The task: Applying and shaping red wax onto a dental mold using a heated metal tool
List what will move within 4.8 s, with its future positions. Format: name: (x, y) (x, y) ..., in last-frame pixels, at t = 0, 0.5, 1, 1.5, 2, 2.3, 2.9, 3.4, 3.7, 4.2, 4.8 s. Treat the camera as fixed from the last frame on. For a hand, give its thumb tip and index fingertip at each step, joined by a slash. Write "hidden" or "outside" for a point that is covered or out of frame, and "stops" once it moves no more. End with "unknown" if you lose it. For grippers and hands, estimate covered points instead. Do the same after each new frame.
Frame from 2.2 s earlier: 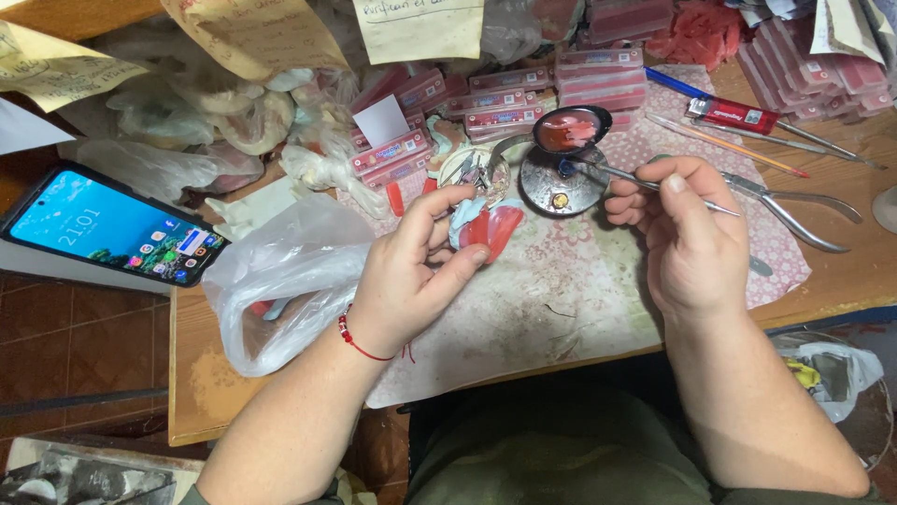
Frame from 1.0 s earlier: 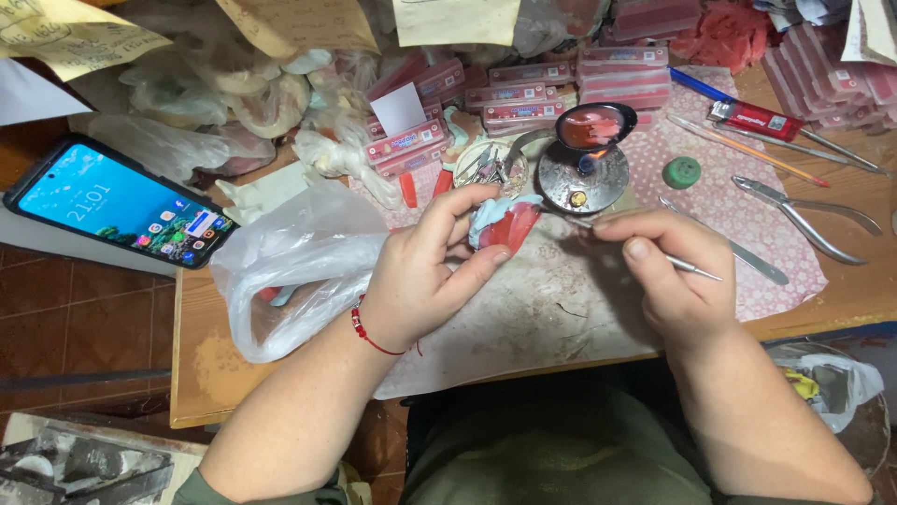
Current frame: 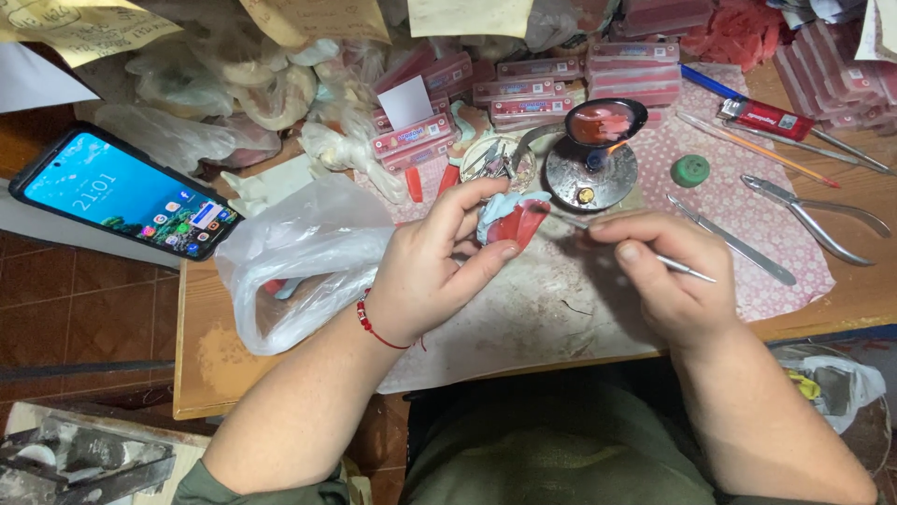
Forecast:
metal wax spatula: (629, 245) (622, 257) (630, 252) (641, 251) (698, 170) (693, 170) (623, 250) (645, 241) (630, 259) (622, 269) (686, 223)
right hand: (624, 246)/(600, 236) (618, 260)/(592, 249) (630, 255)/(607, 245) (639, 250)/(613, 237) (702, 160)/(683, 152) (704, 159)/(680, 153) (625, 254)/(602, 241) (644, 241)/(626, 230) (630, 264)/(607, 251) (624, 281)/(606, 264) (694, 215)/(672, 214)

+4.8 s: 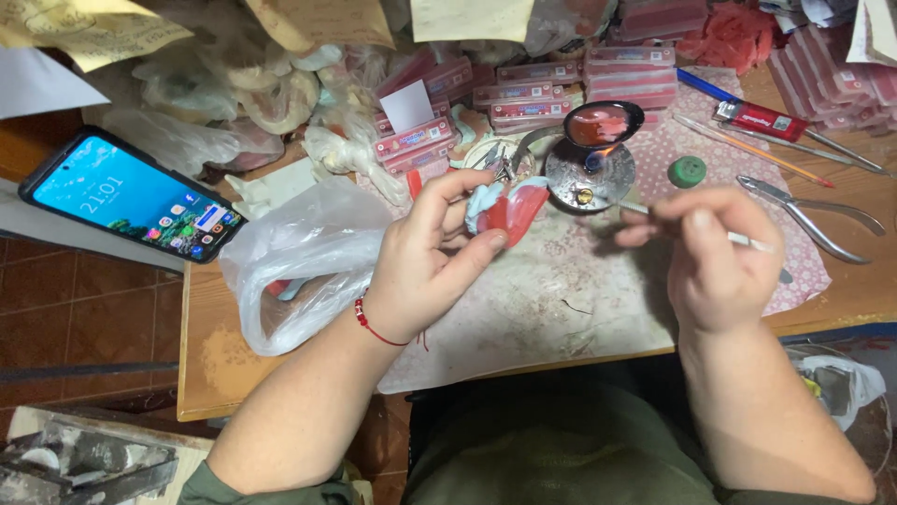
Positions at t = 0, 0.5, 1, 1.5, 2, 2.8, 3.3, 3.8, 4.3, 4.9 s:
metal wax spatula: (683, 222) (681, 186) (679, 186) (677, 186) (680, 189) (608, 269) (602, 278) (601, 279) (611, 267) (591, 281)
left hand: (502, 238)/(485, 186) (480, 223)/(468, 178) (478, 222)/(464, 179) (479, 223)/(464, 178) (486, 229)/(471, 183) (506, 248)/(493, 197) (503, 248)/(494, 200) (505, 247)/(493, 196) (504, 248)/(492, 197) (502, 244)/(485, 197)
right hand: (691, 213)/(668, 213) (685, 179)/(662, 171) (684, 181)/(664, 172) (685, 183)/(665, 175) (684, 185)/(666, 175) (610, 281)/(583, 261) (600, 290)/(574, 271) (599, 291)/(574, 274) (612, 279)/(586, 259) (587, 297)/(566, 273)

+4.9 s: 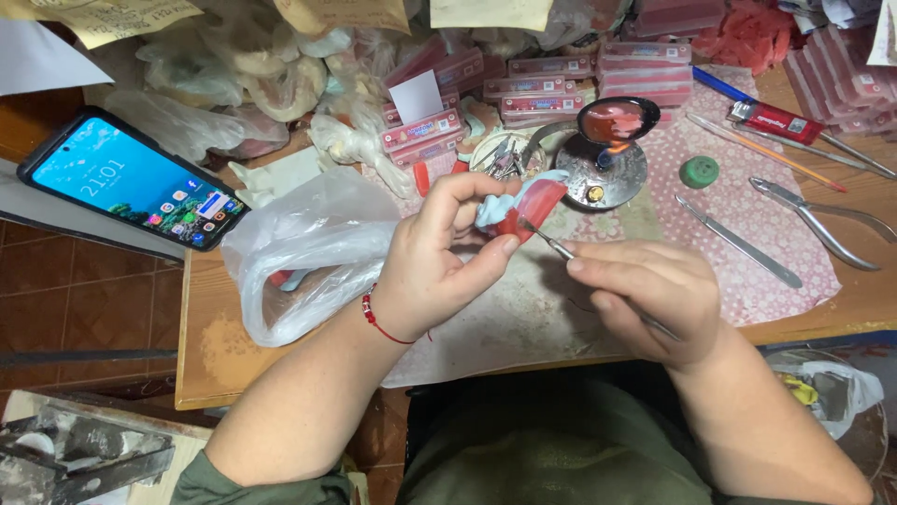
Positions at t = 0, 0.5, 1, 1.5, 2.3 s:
metal wax spatula: (603, 281) (606, 262) (601, 278) (594, 281) (586, 289)
right hand: (598, 297)/(576, 272) (603, 281)/(583, 252) (601, 293)/(582, 270) (583, 290)/(569, 275) (577, 306)/(564, 281)

